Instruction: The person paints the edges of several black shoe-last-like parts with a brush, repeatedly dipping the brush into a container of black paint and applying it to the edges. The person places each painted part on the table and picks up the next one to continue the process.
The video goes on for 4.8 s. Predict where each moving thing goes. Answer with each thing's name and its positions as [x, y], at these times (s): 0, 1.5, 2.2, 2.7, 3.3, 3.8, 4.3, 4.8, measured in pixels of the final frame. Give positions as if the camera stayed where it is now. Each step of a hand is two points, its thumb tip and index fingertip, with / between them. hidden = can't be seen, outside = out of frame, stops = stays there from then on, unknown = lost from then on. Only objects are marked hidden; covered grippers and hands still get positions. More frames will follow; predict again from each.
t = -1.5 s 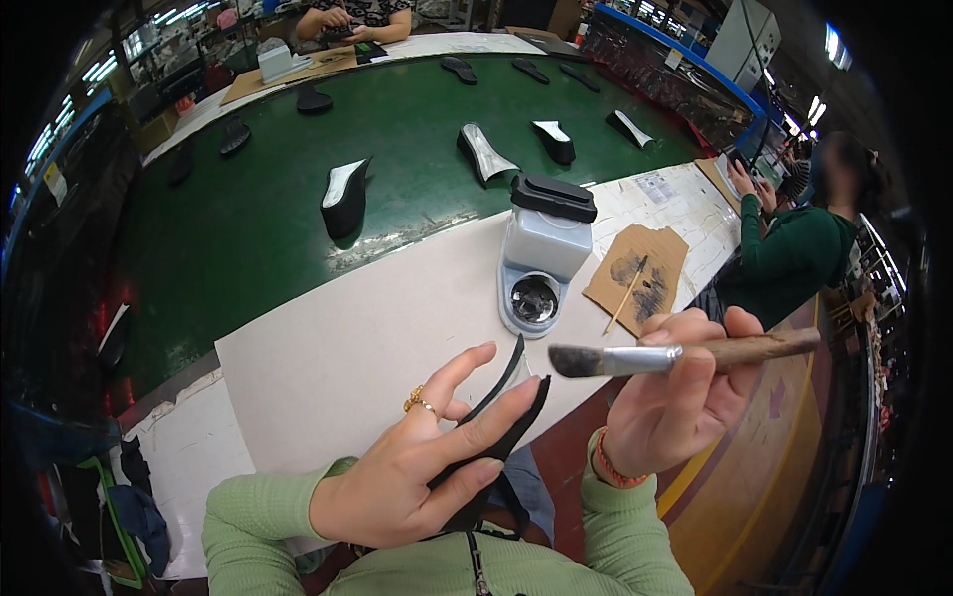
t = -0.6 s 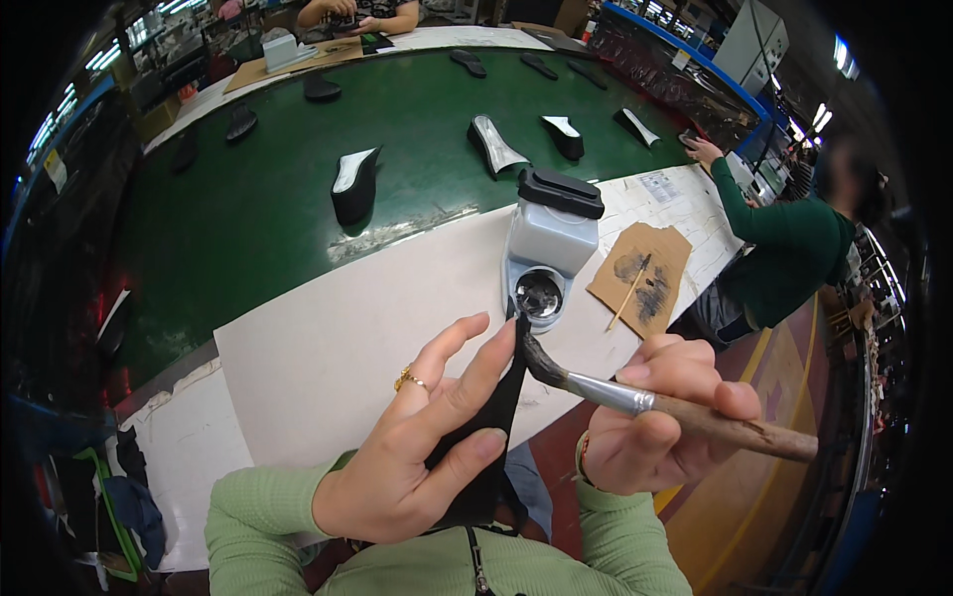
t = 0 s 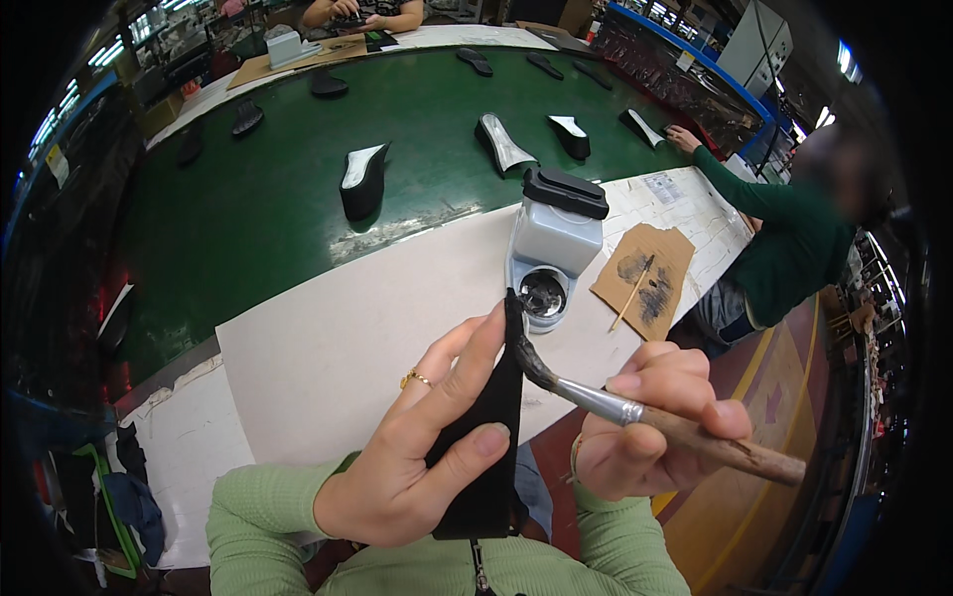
black wedge sole with white top: [485, 420] hidden hidden [459, 402] [440, 398] [440, 388] [449, 420] [451, 423]
wooden-handled brush: [655, 422] [654, 355] [653, 396] [634, 357] [586, 281] [554, 315] [581, 323] [615, 346]
right hand: [602, 442]/[722, 402] [652, 364]/[714, 295] [590, 409]/[694, 347] [636, 363]/[632, 292] [579, 281]/[603, 258] [561, 302]/[560, 277] [575, 327]/[611, 267] [604, 354]/[691, 294]

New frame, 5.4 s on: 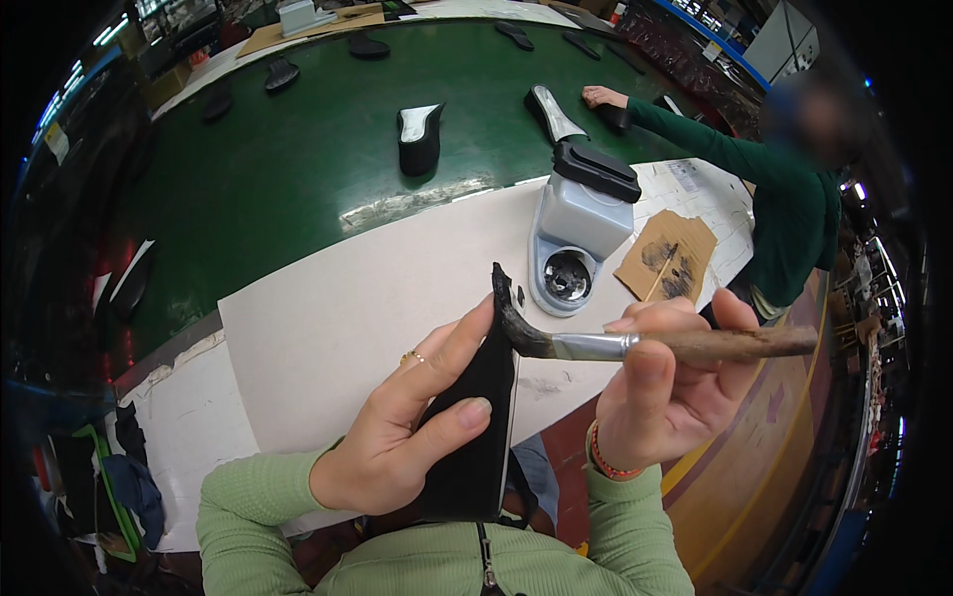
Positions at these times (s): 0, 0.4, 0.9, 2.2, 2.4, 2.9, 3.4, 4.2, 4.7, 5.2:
black wedge sole with white top: [479, 402] [471, 397] hidden [436, 367] [429, 365] [432, 363] [436, 361] [417, 333] [467, 336] [483, 336]
wooden-handled brush: [660, 346] [650, 359] [640, 376] [616, 414] [611, 426] [610, 456] [659, 368] [610, 266] [575, 316] [652, 336]
left hand: [479, 412]/[488, 310] [464, 410]/[468, 292] unknown
right hand: [631, 356]/[728, 287] [615, 372]/[721, 301] [597, 385]/[711, 313] [561, 428]/[681, 356] [552, 439]/[677, 371] [536, 473]/[660, 416] [657, 371]/[703, 308] [600, 267]/[615, 247] [582, 313]/[595, 262] [663, 342]/[709, 274]

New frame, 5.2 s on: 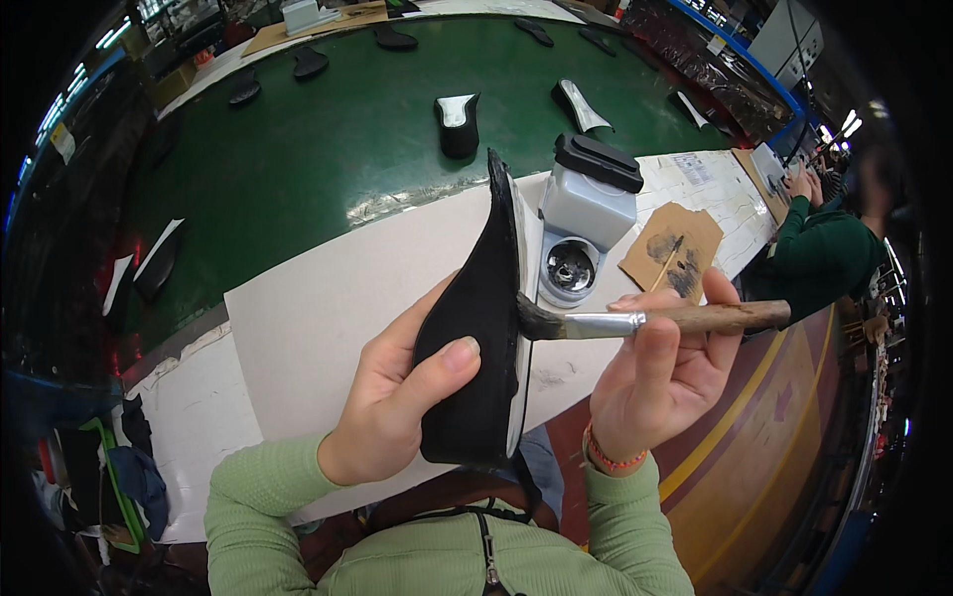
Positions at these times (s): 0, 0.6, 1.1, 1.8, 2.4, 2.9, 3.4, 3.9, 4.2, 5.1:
black wedge sole with white top: [484, 320] [480, 297] [469, 290] [468, 295] [476, 326] [480, 365] [481, 385] [483, 403] [470, 414] [467, 347]
wooden-handled brush: [655, 320] [655, 337] [650, 354] [653, 380] [662, 399] [662, 424] [668, 407] [700, 351] [700, 348] [602, 307]
left hand: [469, 348]/[487, 275] [469, 327]/[474, 247] [459, 315]/[460, 238] [458, 292]/[471, 236] [465, 290]/[495, 267] [469, 323]/[506, 324] [464, 338]/[516, 354] [463, 340]/[537, 361] [465, 353]/[535, 372] [421, 312]/[491, 328]
right hand: [665, 325]/[713, 258] [655, 341]/[713, 261] [646, 361]/[710, 273] [637, 390]/[712, 298] [625, 427]/[723, 317] [584, 456]/[691, 354] [582, 485]/[652, 336] [594, 460]/[600, 303] [581, 464]/[561, 335] [572, 345]/[601, 235]

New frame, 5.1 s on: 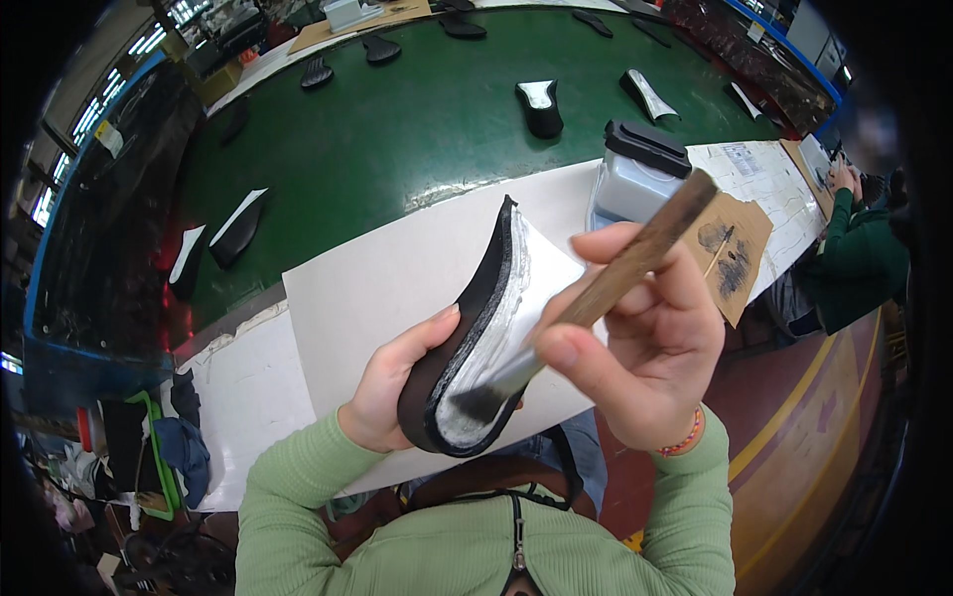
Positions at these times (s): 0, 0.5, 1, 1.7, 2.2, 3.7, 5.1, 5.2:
black wedge sole with white top: [484, 335] [446, 331] [416, 283] [498, 342] [500, 331] [483, 322] [463, 319] [463, 320]
wooden-handled brush: [588, 302] [684, 225] [665, 236] [633, 237] [718, 301] [712, 297] [694, 339] [694, 340]
left hand: [440, 302]/[509, 318] [371, 314]/[427, 306] [405, 313]/[386, 268] [464, 360]/[474, 223] [495, 386]/[463, 219] [487, 366]/[471, 239] [448, 336]/[442, 240] [447, 335]/[441, 240]
right hand: [556, 338]/[590, 231] [673, 224]/[692, 202] [655, 237]/[669, 220] [660, 221]/[653, 161] [729, 322]/[774, 228] [679, 330]/[773, 196] [622, 377]/[736, 259] [621, 377]/[736, 260]

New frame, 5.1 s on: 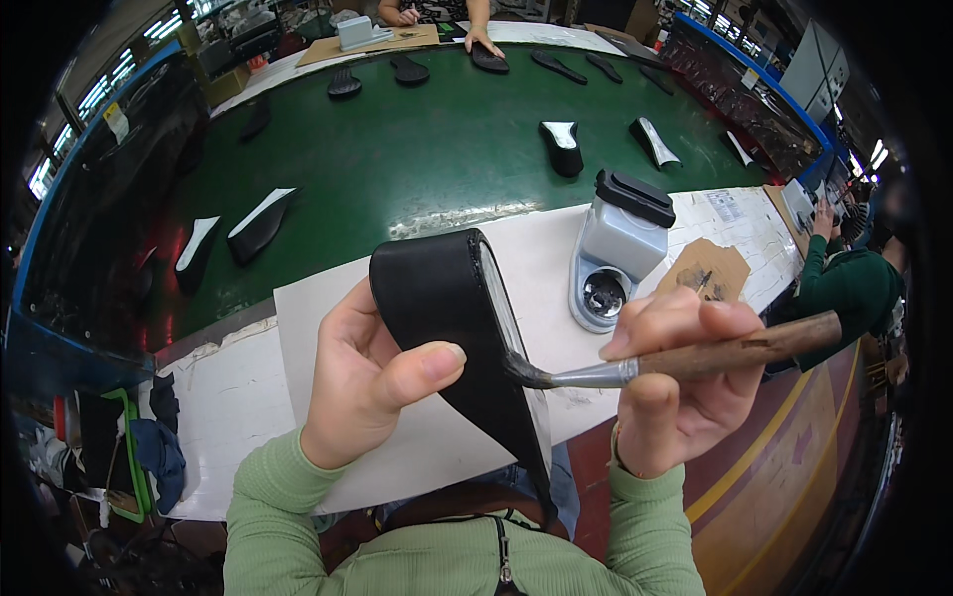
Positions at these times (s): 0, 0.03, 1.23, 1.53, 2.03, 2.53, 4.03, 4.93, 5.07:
black wedge sole with white top: [465, 343] [464, 343] [458, 331] [465, 308] [480, 292] [499, 309] hidden [447, 289] [444, 286]
wooden-handled brush: [670, 365] [670, 366] [649, 388] [669, 283] [651, 278] [612, 302] [638, 327] [632, 354] [631, 358]
left hand: [452, 356]/[447, 269] [452, 355]/[446, 268] [392, 266]/[442, 254] [423, 246]/[468, 249] [439, 258]/[473, 257] [471, 305]/[478, 249] unknown
right hand: [607, 397]/[709, 300] [606, 397]/[708, 300] [615, 422]/[672, 322] [661, 288]/[674, 258] [641, 278]/[656, 263] [627, 294]/[624, 252] [635, 331]/[679, 260] [621, 360]/[672, 282] [619, 366]/[670, 285]

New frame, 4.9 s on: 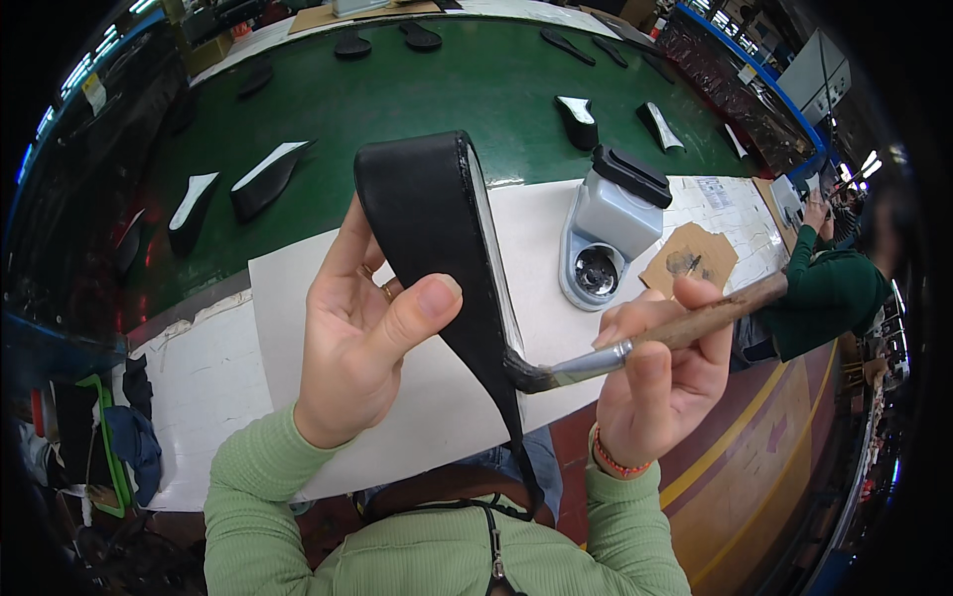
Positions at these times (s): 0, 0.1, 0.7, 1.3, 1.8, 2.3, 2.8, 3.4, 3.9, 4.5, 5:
black wedge sole with white top: [447, 265] [443, 262] [433, 254] [433, 253] [480, 301] [474, 290] [460, 265] [442, 170] [459, 122] [520, 119] [521, 134]
wooden-handled brush: [648, 343] [648, 347] [649, 366] [649, 424] [650, 306] [661, 424] [583, 478] [657, 314] stops
left hand: [448, 284]/[399, 182] [444, 279]/[397, 180] [427, 249]/[390, 177] [412, 229]/[398, 182] [425, 231]/[468, 213] [407, 224]/[476, 218] [382, 208]/[452, 198] [435, 174]/[405, 136] [425, 113]/[443, 118] [493, 114]/[506, 112] [441, 124]/[442, 108]
right hand: [639, 349]/[689, 269] [636, 356]/[687, 272] [627, 380]/[690, 296] [581, 441]/[689, 388] [610, 327]/[702, 274] [589, 450]/[700, 434] [532, 478]/[594, 483] [684, 312]/[681, 296] [669, 311]/[671, 300] stops

